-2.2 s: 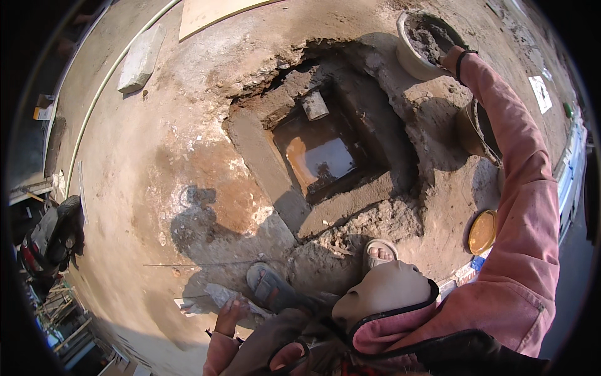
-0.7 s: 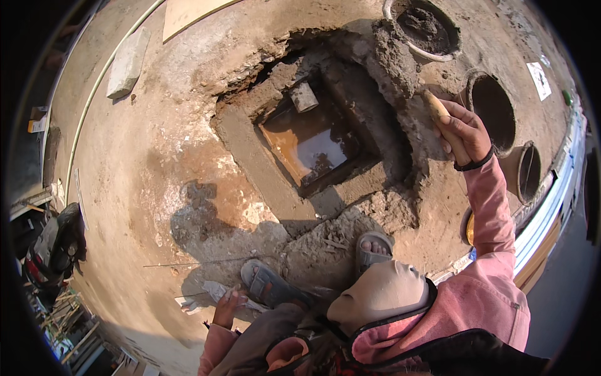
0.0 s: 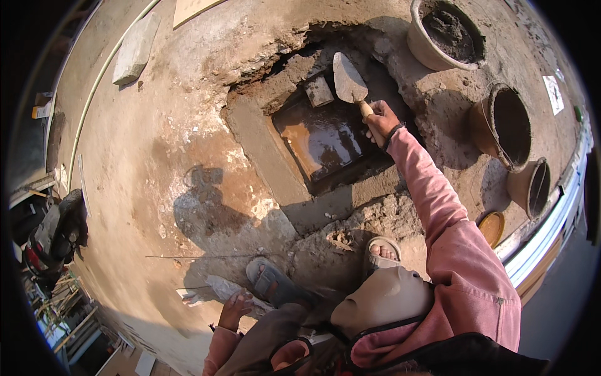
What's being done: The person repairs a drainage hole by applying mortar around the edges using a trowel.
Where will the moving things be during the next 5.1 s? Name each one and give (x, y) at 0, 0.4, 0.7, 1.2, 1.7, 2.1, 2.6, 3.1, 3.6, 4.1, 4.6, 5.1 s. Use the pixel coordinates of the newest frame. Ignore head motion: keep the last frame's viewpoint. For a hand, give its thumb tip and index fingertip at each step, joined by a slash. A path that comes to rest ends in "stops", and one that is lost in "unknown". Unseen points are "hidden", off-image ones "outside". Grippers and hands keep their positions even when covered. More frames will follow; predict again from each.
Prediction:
metal trowel with wooden handle: (355, 91) (351, 102) (369, 122) (368, 100) (373, 107) (365, 101) (403, 126) (462, 30) (458, 46) (436, 132) (394, 131) (393, 134)
right hand: (367, 114)/(368, 106) (344, 126)/(355, 113) (358, 144)/(366, 138) (355, 109)/(359, 108) (365, 111)/(364, 111) (361, 118)/(364, 114) (398, 156)/(404, 145) (482, 42)/(485, 41) (481, 53)/(474, 57) (469, 151)/(448, 137) (404, 152)/(397, 146) (392, 155)/(396, 151)

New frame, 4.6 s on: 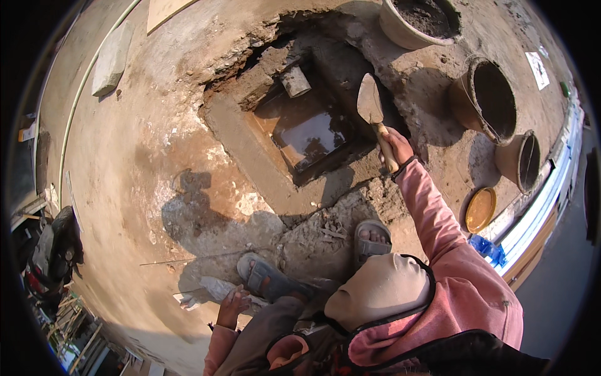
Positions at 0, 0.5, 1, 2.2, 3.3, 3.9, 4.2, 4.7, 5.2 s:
metal trowel with wooden handle: (374, 113) (374, 117) (355, 88) (361, 100) (369, 131) (374, 159) (375, 169) (376, 165) (357, 129)
right hand: (386, 133)/(379, 129) (375, 138)/(378, 134) (343, 111)/(349, 101) (350, 115)/(360, 112) (364, 150)/(362, 153) (364, 166)/(359, 168) (368, 177)/(362, 181) (367, 170)/(359, 178) (345, 132)/(336, 132)

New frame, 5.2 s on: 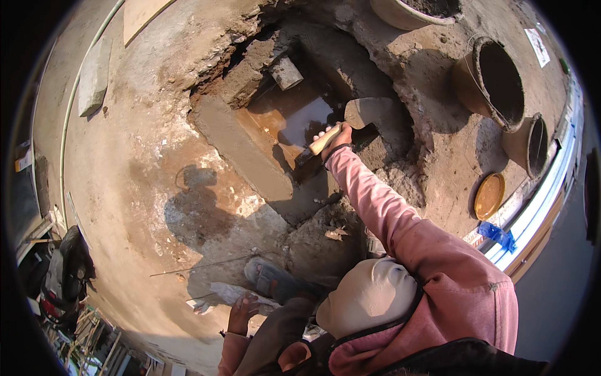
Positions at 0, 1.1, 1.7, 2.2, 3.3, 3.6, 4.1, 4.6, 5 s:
metal trowel with wooden handle: (355, 118) (337, 95) (349, 72) (320, 59) outside outside outside (426, 32) (224, 110)
right hand: (343, 123)/(334, 123) (344, 96)/(342, 101) (341, 90)/(350, 90) (321, 81)/(332, 72) (441, 1)/outside (429, 9)/(433, 10) (435, 6)/(435, 16) (458, 58)/(440, 49) (244, 114)/(250, 105)

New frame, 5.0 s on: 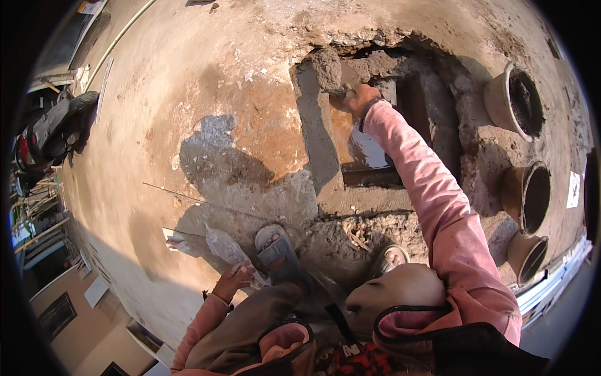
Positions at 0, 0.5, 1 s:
metal trowel with wooden handle: (336, 86) (332, 99) (345, 87)
right hand: (353, 101)/(358, 98) (352, 123)/(351, 110) (357, 111)/(359, 103)

